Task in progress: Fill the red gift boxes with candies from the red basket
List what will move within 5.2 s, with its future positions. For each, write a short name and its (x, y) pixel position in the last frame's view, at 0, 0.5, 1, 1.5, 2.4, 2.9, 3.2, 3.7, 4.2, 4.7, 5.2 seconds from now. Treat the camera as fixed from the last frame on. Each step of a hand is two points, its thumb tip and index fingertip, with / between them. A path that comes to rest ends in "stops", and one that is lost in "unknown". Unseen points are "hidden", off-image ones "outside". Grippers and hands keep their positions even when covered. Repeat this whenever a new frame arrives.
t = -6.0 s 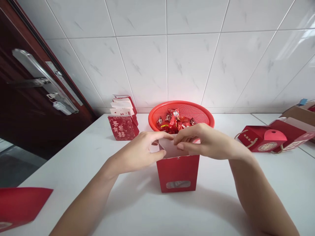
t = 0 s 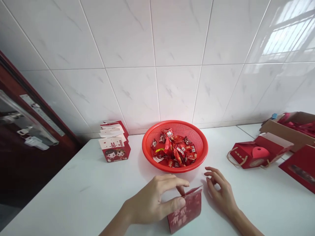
left hand: (186, 203)/(190, 187) (172, 165)/(175, 158) (168, 145)/(169, 142) (167, 149)/(169, 144) (161, 155)/(167, 146) (164, 145)/(167, 136) (159, 142)/(164, 132) (175, 157)/(179, 155) (165, 154)/(172, 143) (172, 152)/(174, 156) (179, 152)/(183, 150)
right hand: (209, 177)/(205, 178) (210, 176)/(206, 178) (208, 175)/(205, 177) (208, 175)/(204, 178) (207, 177)/(203, 178) (208, 175)/(205, 176) (213, 164)/(209, 163) (187, 130)/(184, 129) (186, 133)/(184, 132) (185, 135)/(183, 135) (185, 135)/(183, 135)

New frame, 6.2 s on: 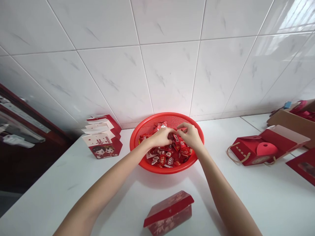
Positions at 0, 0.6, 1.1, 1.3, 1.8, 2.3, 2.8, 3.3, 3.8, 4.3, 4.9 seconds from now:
handful of red and white wrapped candies: hidden (179, 130) (179, 134) (178, 134) (183, 128) (187, 125) (189, 124) (190, 123) (187, 123) (185, 122) (190, 124)
left hand: (169, 141)/(179, 136) (166, 133)/(173, 127) (166, 128)/(171, 123) (166, 128)/(172, 124) (167, 140)/(173, 143) (174, 143)/(178, 144) (170, 143)/(175, 143) unknown
right hand: (178, 131)/(177, 131) (181, 129)/(175, 126) (181, 133)/(176, 129) (180, 133)/(176, 130) (181, 127)/(183, 125) (185, 123)/(188, 122) (187, 123)/(189, 121) (188, 126)/(190, 121) (185, 123)/(189, 122) (183, 123)/(187, 122) (188, 120)/(191, 121)

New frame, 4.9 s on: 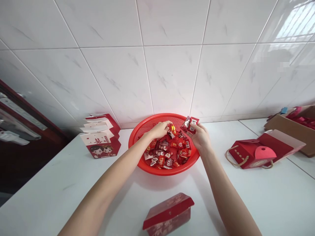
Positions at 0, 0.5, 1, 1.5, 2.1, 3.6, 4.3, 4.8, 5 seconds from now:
handful of red and white wrapped candies: (190, 125) (191, 125) (191, 125) (190, 125) (190, 125) (188, 125) (182, 129) (183, 129) (187, 127)
candy with yellow and red wrapper: (172, 130) (171, 121) hidden hidden hidden hidden hidden hidden hidden
left hand: (168, 128)/(173, 124) (165, 121)/(169, 116) (165, 123)/(169, 117) (166, 143)/(172, 142) (165, 148)/(171, 148) (160, 172)/(161, 163) (175, 130)/(176, 125) (175, 128)/(176, 123) (172, 135)/(174, 133)
right hand: (188, 122)/(191, 122) (187, 123)/(189, 122) (187, 123)/(189, 123) (187, 123)/(189, 123) (186, 123)/(188, 123) (185, 125)/(185, 124) (177, 129)/(179, 128) (178, 129)/(180, 127) (183, 125)/(184, 124)

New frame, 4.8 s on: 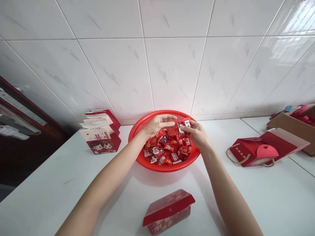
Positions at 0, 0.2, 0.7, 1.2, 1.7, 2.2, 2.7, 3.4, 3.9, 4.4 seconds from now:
handful of red and white wrapped candies: (185, 126) (189, 124) (190, 123) stops
left hand: (176, 125)/(177, 120) (173, 131)/(174, 130) (157, 161)/(164, 153) (158, 157)/(159, 152) (174, 162)/(182, 155) (175, 147)/(181, 143) (171, 149)/(170, 149) (175, 162)/(171, 163) (169, 133)/(171, 134) (177, 134)/(176, 134)
right hand: (180, 126)/(181, 124) (184, 122)/(186, 121) (185, 121)/(187, 120) (184, 122)/(186, 121) (184, 122)/(186, 121) (184, 122)/(186, 121) (185, 121)/(186, 120) stops

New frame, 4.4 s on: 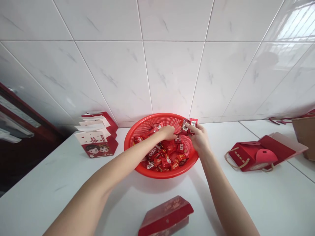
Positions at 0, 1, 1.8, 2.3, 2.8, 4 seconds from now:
red floral gift box with gold characters: (165, 218) (165, 218) (172, 225) (168, 225) (169, 225) (173, 223)
handful of red and white wrapped candies: (190, 126) (194, 146) (180, 216) (170, 235) (169, 232) outside
left hand: (175, 137)/(175, 138) outside outside/(172, 204) outside/(173, 214) outside/(173, 209) outside/(166, 194)
right hand: (185, 124)/(187, 123) (191, 152)/(195, 141) (184, 215)/(182, 232) (175, 230)/outside (175, 226)/outside outside

